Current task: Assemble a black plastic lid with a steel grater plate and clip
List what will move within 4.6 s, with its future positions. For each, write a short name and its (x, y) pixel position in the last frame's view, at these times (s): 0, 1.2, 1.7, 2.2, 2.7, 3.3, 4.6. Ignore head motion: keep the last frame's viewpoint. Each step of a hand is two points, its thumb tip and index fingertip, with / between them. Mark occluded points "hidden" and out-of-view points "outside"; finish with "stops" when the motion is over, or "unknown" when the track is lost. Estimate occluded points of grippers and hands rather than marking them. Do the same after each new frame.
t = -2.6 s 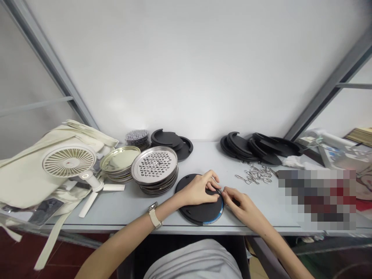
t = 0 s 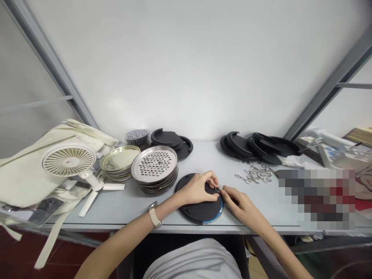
right hand: (222, 191)/(227, 203) (222, 191)/(220, 199) (221, 191)/(220, 200) (223, 192)/(229, 205) (222, 193)/(222, 202) (222, 193)/(223, 202) (222, 193)/(230, 205)

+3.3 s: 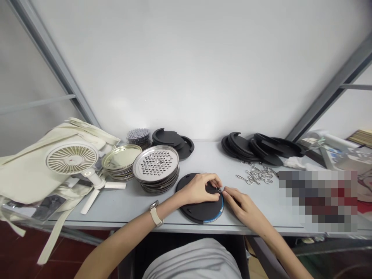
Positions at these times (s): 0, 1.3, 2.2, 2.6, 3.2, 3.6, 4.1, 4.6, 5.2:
right hand: (224, 193)/(224, 203) (223, 193)/(231, 205) (225, 191)/(233, 203) (222, 192)/(225, 203) (224, 192)/(232, 204) (222, 193)/(224, 202) (223, 193)/(230, 205) (225, 192)/(231, 203) (222, 192)/(227, 204)

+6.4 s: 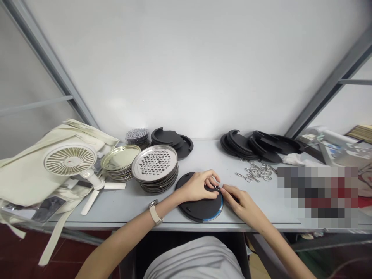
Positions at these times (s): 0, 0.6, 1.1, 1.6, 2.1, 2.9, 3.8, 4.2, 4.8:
right hand: (221, 190)/(224, 201) (221, 190)/(226, 202) (222, 190)/(230, 203) (222, 192)/(228, 204) (222, 192)/(230, 204) (221, 190)/(229, 202) (221, 192)/(226, 204) (221, 192)/(230, 204) (222, 191)/(232, 203)

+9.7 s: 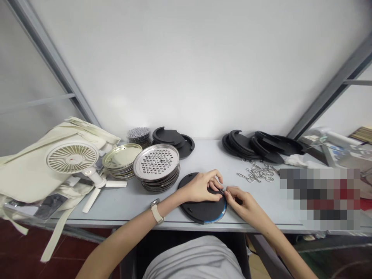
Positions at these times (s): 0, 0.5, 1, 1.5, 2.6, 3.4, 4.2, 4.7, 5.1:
right hand: (224, 192)/(234, 204) (225, 189)/(235, 201) (223, 191)/(228, 203) (223, 191)/(230, 203) (223, 190)/(225, 201) (224, 192)/(231, 203) (224, 191)/(232, 204) (223, 193)/(230, 205) (224, 192)/(233, 204)

